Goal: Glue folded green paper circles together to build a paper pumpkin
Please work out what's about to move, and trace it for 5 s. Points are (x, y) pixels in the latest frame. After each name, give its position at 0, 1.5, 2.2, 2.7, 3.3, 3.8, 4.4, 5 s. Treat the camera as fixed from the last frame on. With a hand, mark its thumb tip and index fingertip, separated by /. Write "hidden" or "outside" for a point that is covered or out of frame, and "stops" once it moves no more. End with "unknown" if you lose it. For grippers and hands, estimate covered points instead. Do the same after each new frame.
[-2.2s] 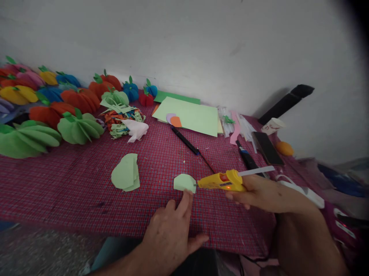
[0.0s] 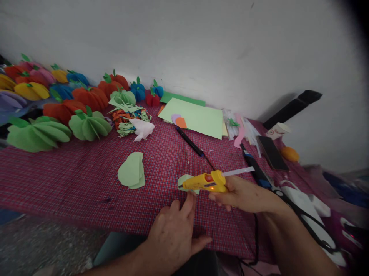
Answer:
yellow hot glue gun: (210, 182) (216, 173) (224, 176) (229, 184) (253, 170) (233, 174) stops
left hand: (206, 237)/(194, 199) (205, 235)/(195, 197) (205, 233)/(195, 197) (204, 234)/(195, 196) (205, 232)/(195, 197) (129, 184)/(133, 171) (136, 186)/(128, 180) (136, 183)/(129, 182)
right hand: (209, 195)/(210, 199) (214, 186)/(218, 192) (225, 189)/(227, 195) (232, 199)/(241, 207) (249, 186)/(245, 182) (240, 187)/(237, 172) (185, 197)/(179, 183) (142, 172)/(134, 166)

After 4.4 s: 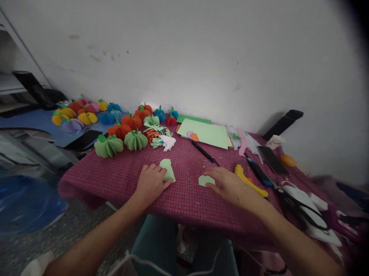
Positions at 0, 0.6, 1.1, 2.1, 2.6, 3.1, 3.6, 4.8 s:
folded light green paper circle: (167, 168) (167, 168) (165, 166) (196, 169) (208, 170) (209, 175) (208, 178) (207, 181)
left hand: (173, 179)/(165, 176) (172, 177)/(165, 178) (170, 178)/(165, 176) (182, 174)/(184, 169) (204, 173)/(200, 180) (198, 170)/(199, 171) (198, 174)/(203, 177) (197, 179)/(202, 183)
right hand: (208, 184)/(202, 176) (174, 170)/(167, 167) (170, 169)/(165, 165) (198, 169)/(198, 166) (213, 166)/(211, 169) (213, 171)/(212, 174) (212, 174)/(212, 177) (212, 175)/(211, 179)

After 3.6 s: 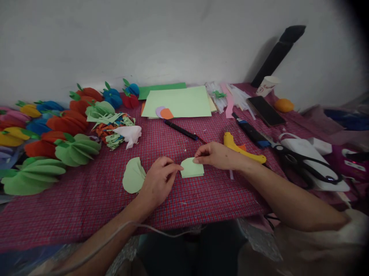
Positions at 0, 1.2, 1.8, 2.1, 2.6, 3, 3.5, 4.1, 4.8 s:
left hand: (176, 169)/(184, 169) (176, 174)/(184, 176) (175, 175)/(183, 177) (175, 174)/(183, 176) (176, 174)/(183, 176) (178, 177)/(183, 177) (203, 200)/(198, 175) (205, 216)/(195, 178) (204, 205)/(191, 168)
right hand: (194, 161)/(195, 165) (195, 162)/(195, 165) (195, 163)/(196, 165) (194, 163)/(196, 164) (195, 163)/(197, 164) (196, 164)/(196, 163) (197, 162)/(196, 153) (208, 186)/(200, 180) (197, 184)/(186, 169)

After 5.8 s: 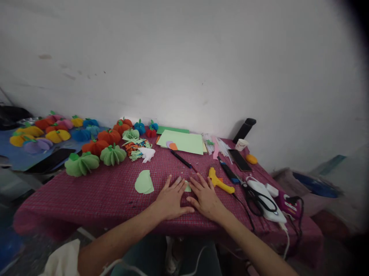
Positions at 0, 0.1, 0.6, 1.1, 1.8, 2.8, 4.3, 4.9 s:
left hand: (194, 211)/(189, 185) (193, 212)/(190, 185) (197, 216)/(189, 186) (201, 216)/(190, 185) (188, 199)/(185, 182) (191, 202)/(186, 182) (194, 218)/(184, 191) (190, 212)/(183, 189)
right hand: (187, 199)/(186, 183) (187, 200)/(186, 184) (211, 187)/(204, 176) (211, 194)/(198, 187) (191, 195)/(182, 182) (190, 191)/(184, 183) (194, 200)/(186, 192) (195, 196)/(186, 190)

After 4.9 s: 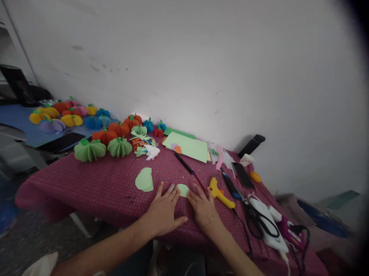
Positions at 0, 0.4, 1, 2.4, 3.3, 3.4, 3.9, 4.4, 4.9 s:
yellow hot glue gun: (216, 191) (216, 191) (216, 191) (215, 188) (221, 179) (215, 176) (200, 175) (196, 176) (196, 179)
left hand: (188, 218)/(184, 193) (190, 203)/(188, 185) (198, 208)/(191, 183) (187, 215)/(188, 207) (194, 218)/(187, 199) (194, 219)/(187, 199) (195, 219)/(189, 200) stops
right hand: (194, 203)/(186, 196) (190, 195)/(182, 187) (203, 199)/(196, 192) (224, 201)/(219, 187) (219, 191)/(217, 187) (214, 190)/(209, 187) (202, 190)/(200, 193) (198, 192)/(197, 195) (198, 194)/(199, 198)

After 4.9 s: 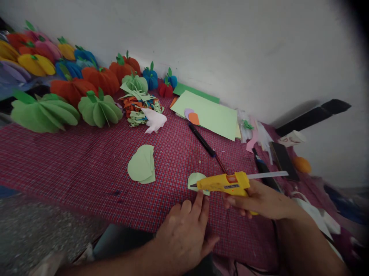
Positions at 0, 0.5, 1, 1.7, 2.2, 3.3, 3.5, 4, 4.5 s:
right hand: (226, 200)/(223, 200) (224, 201)/(222, 202) (225, 201)/(223, 203) (223, 198)/(226, 204) (222, 195)/(225, 201) (223, 200)/(227, 206) (224, 204)/(227, 207) (224, 202)/(227, 206) (223, 196)/(229, 198)

